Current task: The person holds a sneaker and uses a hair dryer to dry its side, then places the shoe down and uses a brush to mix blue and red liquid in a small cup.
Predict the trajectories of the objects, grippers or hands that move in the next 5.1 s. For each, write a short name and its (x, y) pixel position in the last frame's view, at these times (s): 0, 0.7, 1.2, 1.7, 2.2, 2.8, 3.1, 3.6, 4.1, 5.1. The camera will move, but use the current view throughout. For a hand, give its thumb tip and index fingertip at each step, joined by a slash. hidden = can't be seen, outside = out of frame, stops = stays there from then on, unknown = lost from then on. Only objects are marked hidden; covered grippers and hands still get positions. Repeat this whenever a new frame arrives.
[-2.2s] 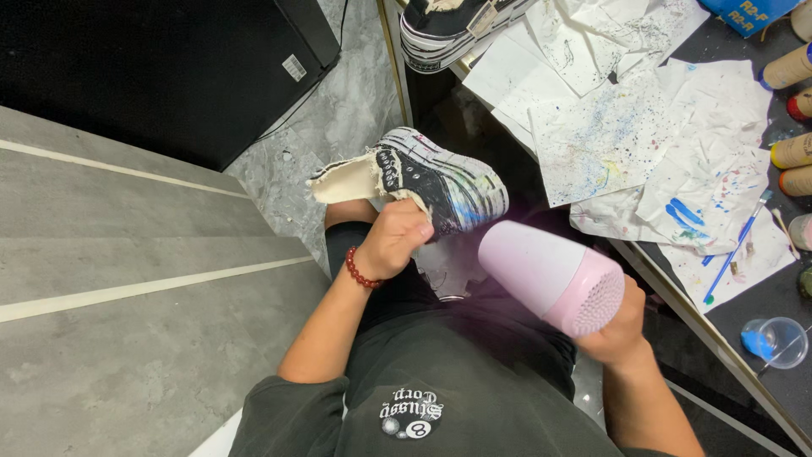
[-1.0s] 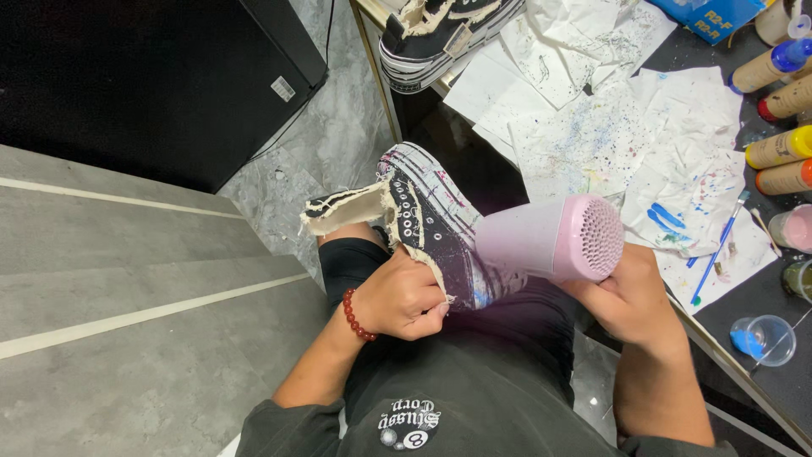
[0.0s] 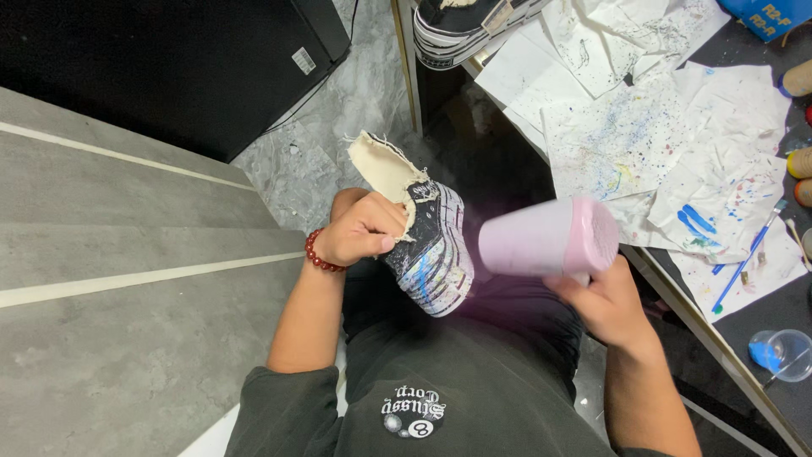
paint-splattered black sneaker: (425, 241) (431, 230) (450, 198) (437, 161) (423, 146) (443, 136) (432, 162) (409, 176) (418, 205) (424, 215)
pink hair dryer: (549, 239) (553, 257) (562, 240) (478, 251) (464, 260) (488, 256) (541, 224) (556, 215) (531, 218) (512, 229)
left hand: (391, 242)/(365, 240) (447, 188)/(431, 202) (452, 142)/(438, 164) (399, 110)/(419, 124) (370, 109)/(394, 109) (397, 164)/(429, 134) (413, 194)/(426, 163) (415, 210)/(405, 206) (405, 201)/(414, 194) (423, 204)/(435, 199)
right hand: (551, 271)/(546, 256) (566, 279)/(571, 264) (561, 267)/(570, 253) (490, 272)/(490, 241) (483, 266)/(476, 240) (507, 253)/(519, 224) (532, 245)/(546, 221) (560, 246)/(569, 230) (539, 246)/(547, 225) (521, 253)/(528, 234)

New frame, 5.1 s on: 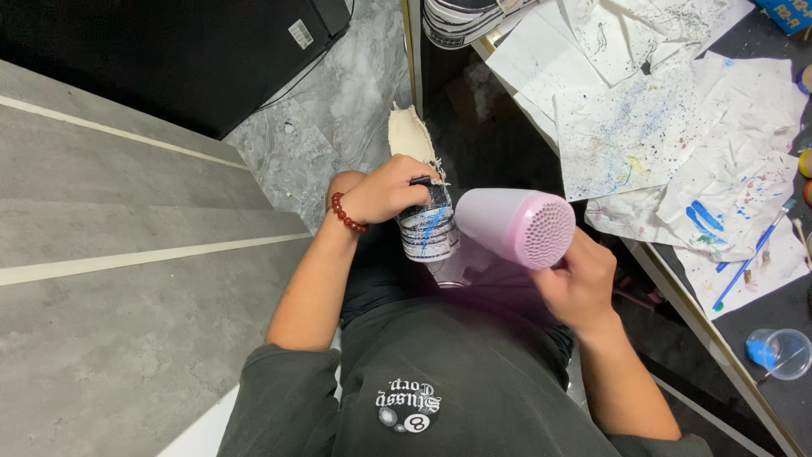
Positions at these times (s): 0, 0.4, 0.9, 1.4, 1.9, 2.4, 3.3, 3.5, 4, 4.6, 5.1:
paint-splattered black sneaker: (425, 209) (421, 209) (431, 207) (425, 201) (426, 203) (432, 207) (427, 220) (428, 220) (436, 217) (446, 218) (444, 198)
pink hair dryer: (515, 227) (474, 256) (507, 269) (505, 285) (547, 260) (542, 272) (539, 225) (524, 250) (512, 268) (546, 255) (532, 279)
left hand: (425, 198)/(437, 193) (431, 196)/(433, 194) (417, 187)/(433, 188) (413, 181)/(429, 186) (413, 188)/(418, 196) (400, 210)/(397, 207) (390, 221)/(389, 218) (390, 222)/(384, 219) (403, 222)/(395, 214) (442, 216)/(441, 208) (427, 203)/(447, 174)
right hand: (523, 252)/(531, 233) (498, 267)/(504, 250) (523, 276)/(529, 261) (512, 291)/(526, 272) (541, 277)/(554, 255) (533, 283)/(550, 258) (528, 254)/(535, 238) (519, 270)/(521, 257) (518, 286)/(523, 270) (544, 279)/(552, 259) (548, 285)/(557, 274)

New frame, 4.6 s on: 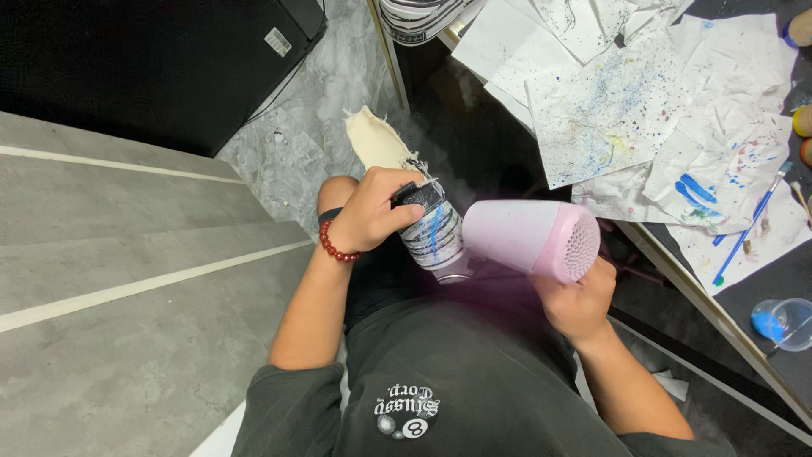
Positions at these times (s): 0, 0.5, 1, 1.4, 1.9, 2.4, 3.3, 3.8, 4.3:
paint-splattered black sneaker: (425, 213) (425, 192) (425, 167) (414, 174) (357, 173) (390, 76) (613, 37) (601, 69) (595, 67)
pink hair dryer: (532, 239) (521, 263) (496, 272) (531, 251) (534, 268) outside outside outside outside
left hand: (420, 211)/(420, 203) (405, 199)/(423, 167) (401, 199)/(416, 131) (391, 199)/(409, 137) (338, 219)/(348, 178) (454, 77)/(472, 41) (744, 43)/(746, 7) (685, 103)/(688, 74) (651, 162)/(660, 139)
right hand: (532, 263)/(538, 242) (537, 268)/(545, 257) (514, 270)/(526, 247) (536, 276)/(536, 255) (552, 306)/(562, 264) outside outside outside outside

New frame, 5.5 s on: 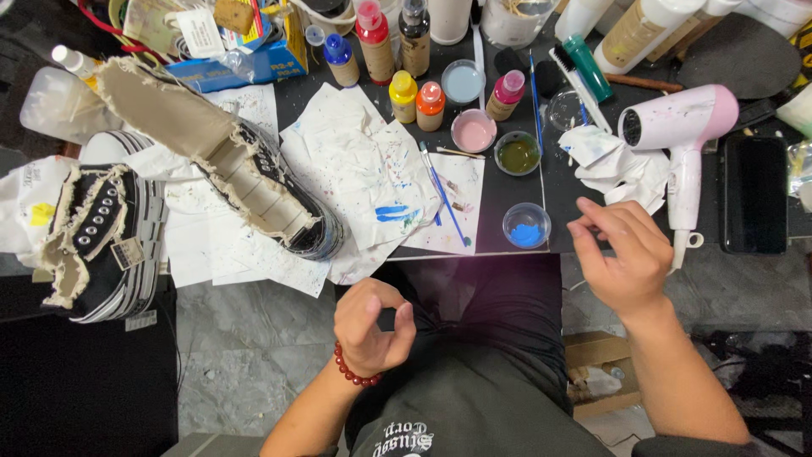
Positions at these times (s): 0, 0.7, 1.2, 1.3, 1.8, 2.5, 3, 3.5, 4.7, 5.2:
blue-handled paintbrush: (443, 196) (428, 173) (529, 76) (511, 54) (478, 39) (505, 40) (604, 169) (469, 286) (509, 334) (581, 228)
red paint bottle: (374, 42) (374, 42) (374, 42) (374, 42) (374, 42) (374, 42) (369, 48) (436, 260) (469, 312) (566, 228)
left hand: (403, 291)/(371, 283) (389, 344)/(366, 318) (396, 321)/(396, 299) (394, 325)/(391, 301) (385, 334)/(381, 310) (312, 96)/(307, 51) (362, 8)/outside (434, 265)/(450, 242) (445, 265)/(471, 264) (506, 272)/(487, 215)
right hand: (572, 219)/(575, 197) (437, 232)/(437, 215) (529, 68)/(519, 82) (510, 37)/(499, 59) (470, 17)/(469, 34) (501, 12)/(501, 35) (630, 151)/(600, 164) (418, 299)/(432, 239) (469, 341)/(488, 293) (555, 248)/(568, 211)

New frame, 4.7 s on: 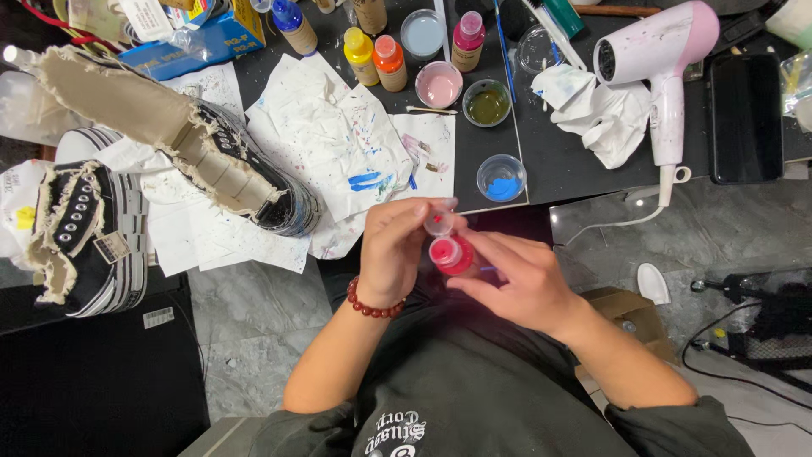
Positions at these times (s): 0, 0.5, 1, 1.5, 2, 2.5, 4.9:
blue-handled paintbrush: (488, 268) (558, 153) (589, 138) (603, 118) (598, 117) (603, 121) (598, 132)
red paint bottle: (454, 258) (545, 159) (534, 144) (540, 124) (541, 122) (545, 124) hidden
small clear cup of blue paint: (501, 179) (501, 179) (488, 180) (489, 180) (490, 177) (490, 177) (485, 166)
left hand: (417, 209)/(445, 204) (487, 213)/(456, 154) (487, 197)/(463, 128) (487, 195)/(455, 125) stops
right hand: (452, 282)/(462, 230) (535, 180)/(541, 137) (540, 157)/(526, 125) (533, 130)/(514, 114) (531, 130)/(513, 114) (537, 133)/(516, 120) (640, 114)/(576, 121)

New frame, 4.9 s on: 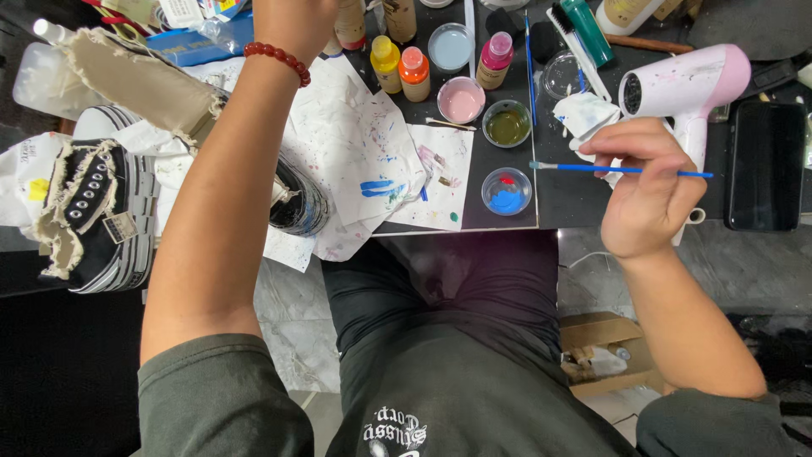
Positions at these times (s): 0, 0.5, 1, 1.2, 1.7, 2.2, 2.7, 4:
blue-handled paintbrush: (622, 170) (542, 172) (546, 165) (543, 164) (541, 165) (527, 161) (532, 163) (466, 217)
right hand: (668, 159)/(600, 154) (531, 161)/(525, 154) (536, 141)/(532, 147) (532, 139)/(529, 147) (528, 144)/(525, 148) (513, 147)/(517, 147) (518, 149)/(520, 151) (503, 219)/(478, 212)

